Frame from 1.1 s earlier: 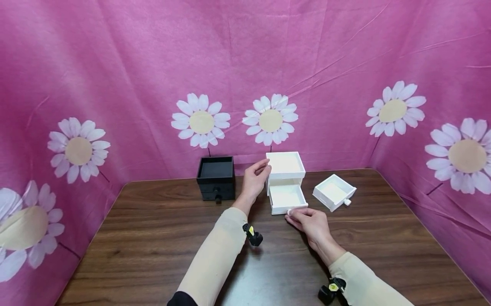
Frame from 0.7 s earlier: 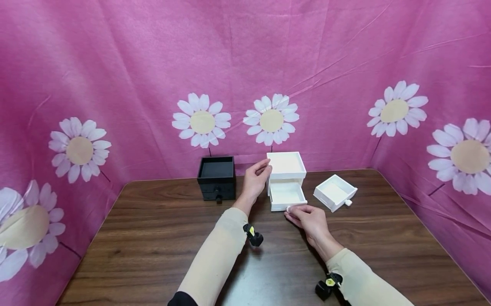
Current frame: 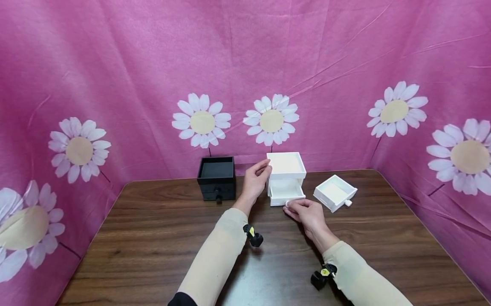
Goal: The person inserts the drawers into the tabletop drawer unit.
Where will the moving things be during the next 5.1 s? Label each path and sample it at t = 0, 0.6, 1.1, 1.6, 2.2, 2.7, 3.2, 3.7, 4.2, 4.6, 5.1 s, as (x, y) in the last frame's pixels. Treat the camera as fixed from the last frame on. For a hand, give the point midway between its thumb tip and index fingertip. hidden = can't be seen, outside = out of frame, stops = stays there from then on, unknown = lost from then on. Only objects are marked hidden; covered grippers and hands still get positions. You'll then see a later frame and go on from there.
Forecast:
right hand: (293, 206) (291, 202) (291, 200) (291, 196) (291, 194) (292, 195) (306, 201) (324, 206) (333, 208) (343, 211) (359, 209)

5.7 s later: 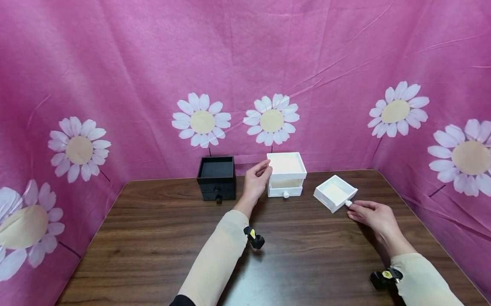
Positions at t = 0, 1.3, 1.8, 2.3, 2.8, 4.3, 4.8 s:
small white drawer with knob: (335, 193) (337, 195) (338, 196) (337, 197) (333, 199) (311, 200) (303, 200)
right hand: (357, 207) (354, 208) (354, 209) (353, 211) (349, 213) (325, 215) (315, 214)

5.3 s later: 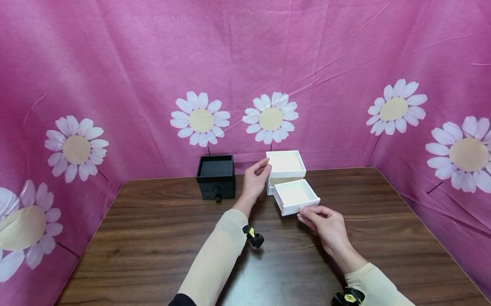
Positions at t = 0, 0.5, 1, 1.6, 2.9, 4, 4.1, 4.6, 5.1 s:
small white drawer with knob: (295, 196) (292, 194) (291, 192) (290, 190) (288, 183) stops
right hand: (307, 211) (304, 210) (300, 207) (298, 204) (293, 190) (291, 183) (291, 184) (293, 184) (296, 189)

